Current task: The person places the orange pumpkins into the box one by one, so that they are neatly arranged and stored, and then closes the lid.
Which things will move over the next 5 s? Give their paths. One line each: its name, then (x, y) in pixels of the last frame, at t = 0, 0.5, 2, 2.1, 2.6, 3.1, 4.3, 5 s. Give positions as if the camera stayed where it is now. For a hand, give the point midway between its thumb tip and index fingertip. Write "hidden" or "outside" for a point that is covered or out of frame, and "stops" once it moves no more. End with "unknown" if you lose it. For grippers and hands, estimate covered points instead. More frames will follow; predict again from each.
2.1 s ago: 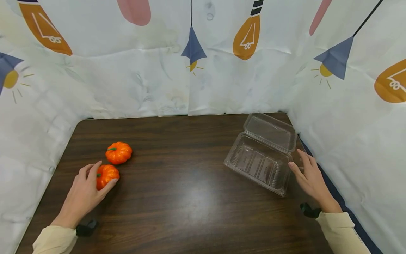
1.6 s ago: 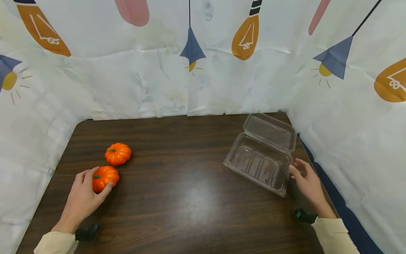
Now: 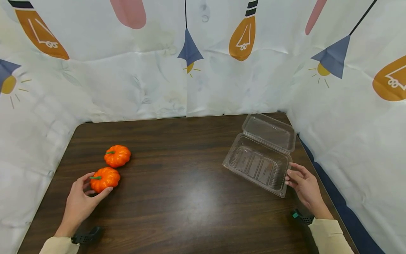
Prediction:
small orange pumpkin: (105, 179) (107, 179) (125, 171) (127, 171) (138, 167) (148, 165) (168, 162) (183, 166)
clear plastic clamshell box: (261, 154) (259, 154) (243, 156) (242, 157) (235, 158) (228, 159) (211, 163) (201, 166)
left hand: (93, 183) (96, 182) (113, 174) (116, 174) (128, 170) (139, 167) (159, 164) (174, 168)
right hand: (285, 169) (283, 168) (267, 166) (266, 166) (260, 165) (254, 164) (236, 165) (225, 166)

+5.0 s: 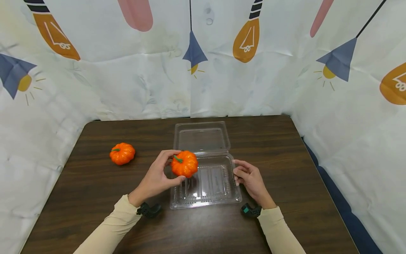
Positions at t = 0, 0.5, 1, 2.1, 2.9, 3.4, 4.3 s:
small orange pumpkin: (185, 164) (195, 169) (201, 172) (207, 174) (211, 179) (211, 181) (211, 183)
left hand: (176, 167) (187, 171) (194, 174) (201, 175) (206, 180) (205, 181) (183, 164)

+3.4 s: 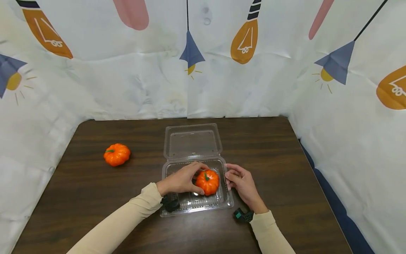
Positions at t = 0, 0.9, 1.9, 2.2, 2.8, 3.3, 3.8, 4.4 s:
left hand: (201, 183) (179, 166) (133, 146) (121, 145) (104, 145) (101, 148) (99, 149) (99, 151)

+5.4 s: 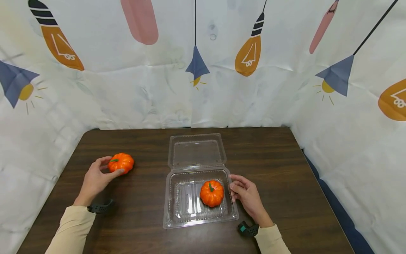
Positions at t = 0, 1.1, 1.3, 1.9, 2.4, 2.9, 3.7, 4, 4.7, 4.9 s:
small orange pumpkin: (121, 164) (122, 164) (123, 164) (130, 165) (136, 165) (145, 167) (158, 169) (163, 169) (174, 176) (177, 178)
left hand: (108, 164) (109, 165) (110, 164) (117, 165) (124, 165) (132, 166) (147, 168) (151, 170) (162, 176) (166, 178)

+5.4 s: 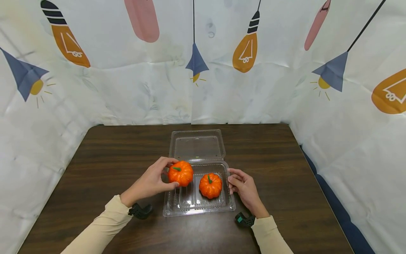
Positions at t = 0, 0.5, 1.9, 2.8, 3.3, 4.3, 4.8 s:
small orange pumpkin: (181, 174) (185, 178) (187, 186) stops
left hand: (171, 175) (176, 179) (180, 185) (177, 181) (169, 168) (155, 146) (161, 145)

